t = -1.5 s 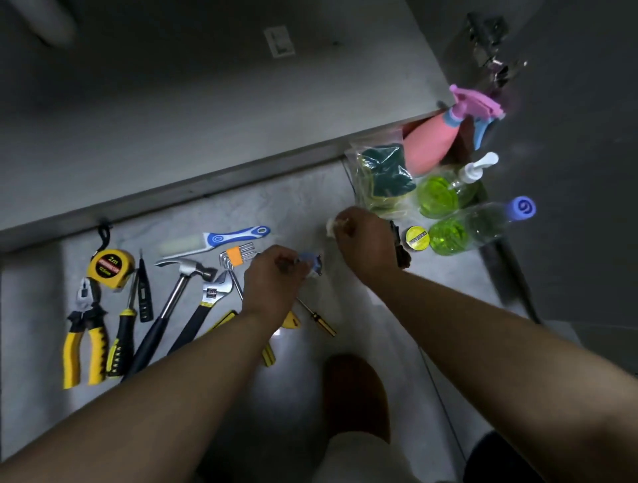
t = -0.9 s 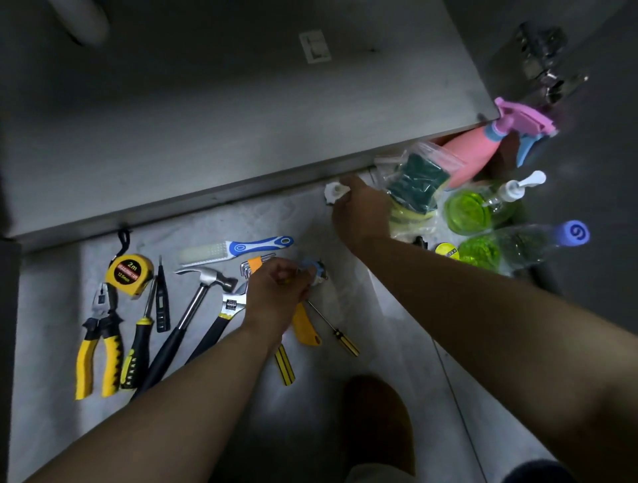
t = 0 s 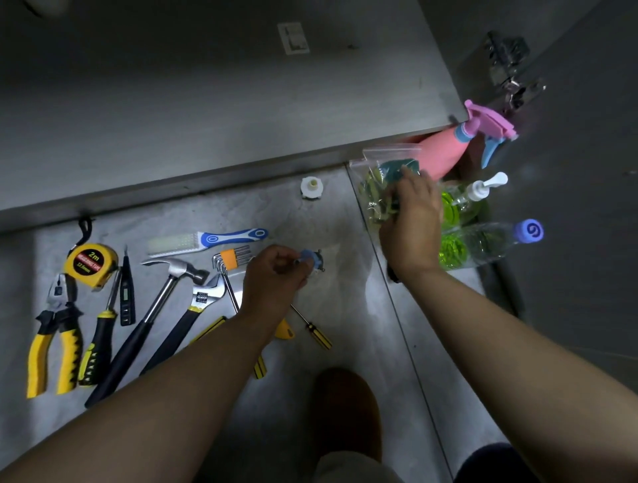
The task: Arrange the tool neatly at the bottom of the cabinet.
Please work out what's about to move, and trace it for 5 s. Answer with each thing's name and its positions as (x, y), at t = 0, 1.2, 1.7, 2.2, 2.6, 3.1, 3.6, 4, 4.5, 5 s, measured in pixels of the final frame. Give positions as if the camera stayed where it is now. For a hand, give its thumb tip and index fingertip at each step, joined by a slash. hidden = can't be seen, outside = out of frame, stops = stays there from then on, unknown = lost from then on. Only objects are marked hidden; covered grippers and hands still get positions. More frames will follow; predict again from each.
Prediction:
blue plastic fitting: (312, 260) (314, 212) stops
blue and white scrub brush: (205, 240) (206, 239) (220, 232) (225, 241) (296, 283) (440, 341) (452, 310) (424, 318) stops
claw hammer: (146, 323) (146, 323) (146, 323) (146, 323) (146, 323) (146, 323) (146, 323) (159, 306) (152, 323) (193, 291)
adjustable wrench: (184, 323) (184, 323) (184, 323) (184, 323) (184, 323) (184, 323) (184, 323) (184, 323) (184, 323) (220, 308)
yellow-handled pliers: (58, 325) (58, 325) (58, 325) (58, 325) (58, 325) (58, 325) (58, 325) (58, 325) (68, 321) (98, 317)
screwdriver with black dotted grip: (104, 325) (104, 325) (104, 325) (104, 325) (104, 325) (104, 325) (104, 325) (108, 320) (114, 314) (180, 307)
yellow and black striped screwdriver: (207, 332) (207, 332) (207, 332) (207, 332) (207, 332) (207, 332) (207, 332) (207, 332) (207, 332) (199, 363)
yellow and black striped screwdriver: (258, 364) (258, 364) (258, 364) (258, 364) (258, 364) (258, 364) (258, 364) (258, 364) (225, 325) (286, 298)
yellow utility knife: (283, 330) (283, 330) (283, 330) (283, 330) (283, 330) (283, 330) (283, 330) (267, 300) (277, 282) (321, 273)
black voltage tester pen: (127, 289) (127, 289) (127, 289) (127, 289) (127, 289) (127, 289) (127, 289) (127, 289) (130, 290) (160, 280)
left hand: (307, 262)/(300, 259) (175, 254)/(176, 232) (201, 254)/(197, 214) (193, 251)/(204, 227) (267, 274)/(274, 249) (302, 344)/(319, 311) (250, 339)/(253, 305) (168, 329)/(137, 291) (122, 316)/(82, 282) (206, 306)/(149, 268)
right hand: (402, 221)/(389, 196) (299, 253)/(308, 217) (264, 265)/(258, 225) (258, 256)/(254, 226) (305, 296)/(310, 289) (421, 336)/(422, 353) (432, 309)/(444, 319) (284, 336)/(280, 308) (249, 352)/(236, 316) (299, 332)/(290, 297)

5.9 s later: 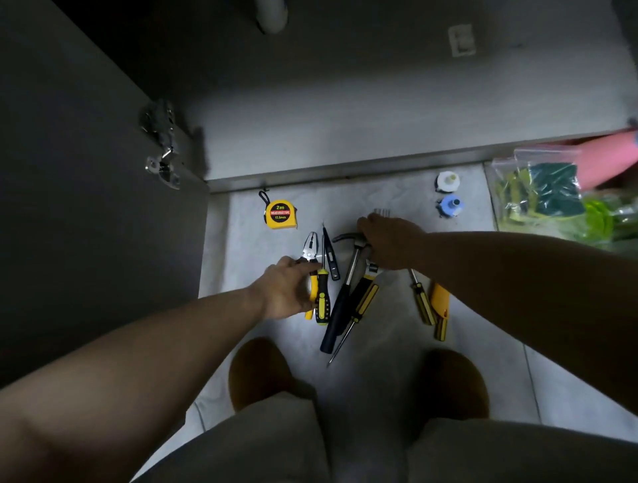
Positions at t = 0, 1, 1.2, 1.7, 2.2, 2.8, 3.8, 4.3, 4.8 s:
claw hammer: (345, 287) (282, 254) (249, 253) (241, 245) (241, 241) stops
adjustable wrench: (360, 289) (360, 289) (360, 289) (360, 289) (360, 289) (360, 289) (366, 297) (388, 291) (399, 284)
yellow-handled pliers: (310, 264) (317, 267) (317, 267) (317, 267) (317, 267) (323, 258) (322, 266) (342, 246) (338, 267)
yellow tape measure: (280, 214) (280, 214) (280, 214) (274, 212) (363, 222) (455, 237) (473, 239) stops
left hand: (315, 304)/(320, 259) (290, 249)/(282, 270) (255, 244)/(257, 264) (248, 246)/(246, 251) (240, 257)/(231, 229) (328, 260)/(317, 238) (341, 282)/(313, 256) (364, 284)/(358, 261) (378, 297)/(382, 285)
right hand: (367, 248)/(365, 230) (328, 220)/(322, 201) (338, 242)/(329, 227) (299, 233)/(263, 216) (369, 240)/(355, 210) (461, 252)/(457, 227) (395, 285)/(371, 259) (405, 264)/(398, 256) (418, 269)/(413, 249)

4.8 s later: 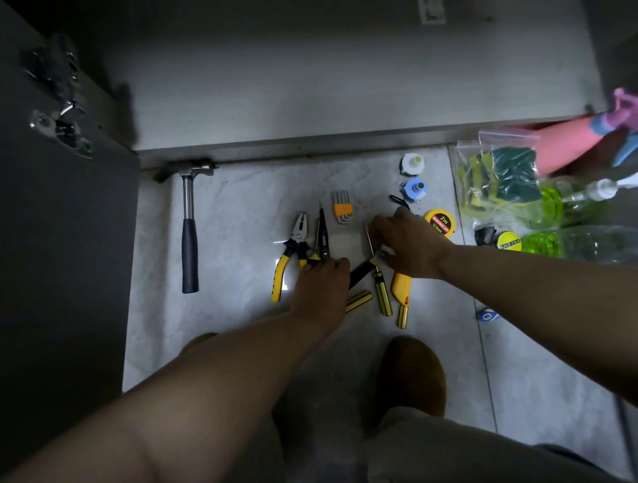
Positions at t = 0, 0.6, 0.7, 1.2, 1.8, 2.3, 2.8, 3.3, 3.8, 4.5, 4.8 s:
adjustable wrench: (361, 271) (299, 210) (258, 210) (224, 220) (219, 217) (213, 222) (212, 228) stops
yellow-handled pliers: (295, 251) (295, 251) (295, 251) (287, 242) (256, 227) (245, 224) (243, 224) stops
screwdriver with black dotted grip: (315, 254) (315, 254) (315, 254) (315, 254) (315, 254) (315, 254) (315, 254) (315, 254) (319, 264) (264, 215) (269, 215)
yellow and black striped screwdriver: (354, 303) (354, 303) (354, 303) (354, 303) (354, 303) (354, 303) (354, 303) (354, 303) (337, 313) (339, 263) (325, 230)
left hand: (339, 285)/(344, 273) (300, 220)/(296, 223) (263, 220)/(253, 217) (226, 238)/(222, 228) (213, 242)/(212, 231) (210, 242)/(204, 237) (200, 258)/(184, 225) (286, 251)/(283, 232) (333, 285)/(323, 253) (275, 233)/(273, 221) (281, 239)/(277, 221)
right hand: (380, 255)/(376, 234) (329, 195)/(332, 188) (322, 212)/(322, 207) (275, 284)/(276, 245) (256, 275)/(252, 229) (254, 263)/(236, 213) (257, 270)/(227, 224) (332, 249)/(328, 237) (362, 316)/(340, 284) (364, 268)/(358, 258) (343, 249)/(351, 246)

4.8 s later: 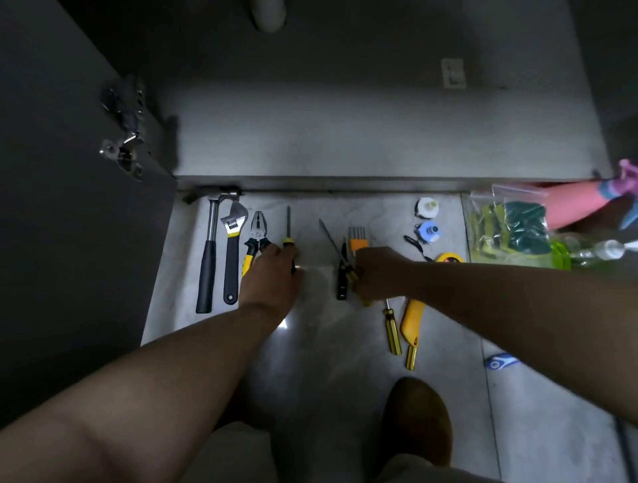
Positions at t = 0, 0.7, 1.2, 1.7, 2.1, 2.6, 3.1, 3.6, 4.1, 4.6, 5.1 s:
yellow and black striped screwdriver: (347, 266) (302, 252) (309, 259) (320, 260) stops
yellow and black striped screwdriver: (389, 312) (389, 312) (389, 312) (389, 312) (414, 312) (401, 306) (351, 261) (347, 255) (361, 269) (383, 266) (383, 266)
small yellow and black screwdriver: (411, 357) (411, 357) (411, 357) (411, 357) (411, 357) (411, 357) (411, 357) (411, 357) (411, 357) (411, 357) (436, 343)
yellow utility knife: (412, 318) (412, 318) (412, 318) (412, 318) (412, 318) (412, 318) (412, 318) (412, 318) (423, 299) stops
black voltage tester pen: (343, 273) (343, 273) (348, 255) (418, 271) (469, 301) (466, 306) (462, 315) stops
hex key set in orange holder: (359, 242) (359, 242) (359, 242) (359, 242) (359, 242) (359, 242) (359, 233) (380, 203) stops
left hand: (299, 268)/(296, 251) (306, 297)/(308, 251) (313, 305)/(315, 264) (335, 300)/(339, 268) (397, 355)/(404, 313) (377, 346)/(382, 307) (336, 297)/(340, 272) (332, 290)/(337, 263) (321, 302)/(338, 265) (343, 312)/(361, 282) (365, 336)/(383, 310)
right hand: (358, 284)/(366, 281) (307, 272)/(313, 266) (340, 290)/(335, 263) (421, 302)/(412, 285) (445, 331)/(442, 312) (415, 299)/(428, 286) (363, 264)/(352, 234) (386, 237)/(385, 214) (398, 319)/(406, 287) (426, 317)/(427, 281) (421, 343)/(437, 355)

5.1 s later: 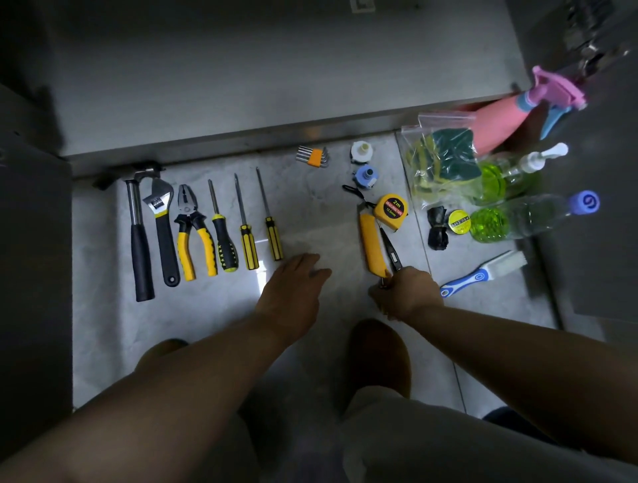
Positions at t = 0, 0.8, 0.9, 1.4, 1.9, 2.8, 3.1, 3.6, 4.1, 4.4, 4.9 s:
small yellow and black screwdriver: (383, 283) (303, 223) (300, 219) (289, 215) (285, 211) (284, 220) (293, 233) stops
yellow utility knife: (371, 241) (361, 229) (362, 233) (316, 215) (320, 211) (307, 219) (307, 217) (308, 215) (314, 226) stops
black voltage tester pen: (391, 251) (391, 251) (391, 251) (391, 251) (391, 251) (382, 246) (380, 245) (331, 217) stops
yellow tape measure: (391, 210) (391, 210) (391, 210) (391, 210) (391, 210) (391, 210) (391, 210) (391, 210) (393, 205) (389, 209) (374, 223)
left hand: (314, 291)/(330, 263) (308, 247)/(305, 200) (307, 243)/(304, 196) (302, 240)/(305, 223) (299, 239)/(303, 216) (285, 243)/(292, 232) (303, 245)/(308, 216) (312, 249)/(316, 215) (319, 239)/(317, 213) (326, 202)/(331, 178) (305, 190)/(313, 153)
right hand: (372, 287)/(388, 294) (347, 256)/(355, 231) (348, 257)/(356, 229) (318, 240)/(315, 209) (316, 243)/(315, 200) (356, 248)/(370, 232) (380, 262)/(392, 252) (332, 237)/(343, 228) (359, 228)/(366, 219) (393, 229)/(398, 203) (370, 240)/(380, 207)

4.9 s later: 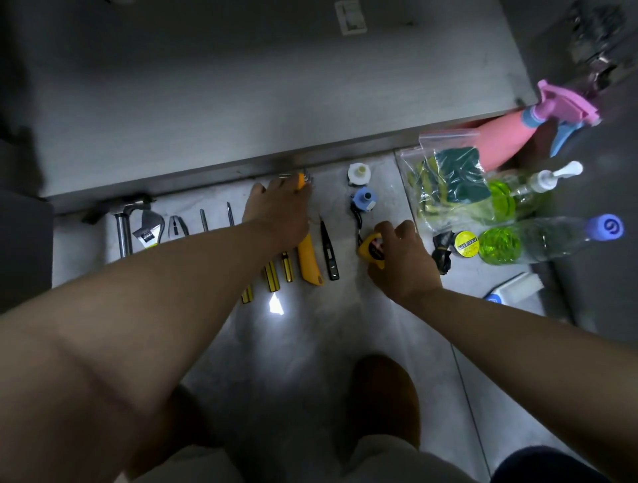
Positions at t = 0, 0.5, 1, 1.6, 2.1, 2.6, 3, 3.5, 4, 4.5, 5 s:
blue plastic fitting: (365, 198) (361, 199) (357, 199) (369, 218) (380, 233) stops
claw hammer: (125, 244) (125, 244) (125, 244) (125, 244) (125, 244) (125, 244) (125, 244) (119, 262) (149, 265) (193, 249) (223, 195)
adjustable wrench: (150, 233) (150, 233) (150, 233) (150, 233) (150, 233) (150, 233) (150, 233) (150, 233) (150, 233) (150, 233) (151, 267)
hex key set in orange holder: (299, 181) (284, 180) (281, 180) (283, 183) (288, 187) (288, 187) (288, 187) (288, 187) (288, 187) (288, 187) hidden
yellow tape measure: (375, 249) (315, 187) (329, 181) (329, 181) (329, 181) (329, 181) (329, 181) (329, 181) (329, 181) (329, 181) hidden
left hand: (300, 217)/(307, 178) (284, 224)/(289, 181) (298, 222)/(316, 184) (316, 222)/(329, 183) (318, 224)/(324, 182) (293, 222)/(296, 213) (117, 273)/(123, 265) (121, 292)/(110, 272) (170, 282)/(172, 281) (200, 300)/(211, 275) (152, 289)/(141, 282)
right hand: (371, 268)/(380, 232) (332, 205)/(328, 170) (351, 216)/(358, 190) (366, 212)/(369, 181) (368, 195)/(366, 164) (400, 195)/(382, 196) (260, 237)/(260, 224) (189, 286)/(194, 277) (186, 282)/(211, 284) (162, 241)/(187, 250) (196, 181)/(200, 195)

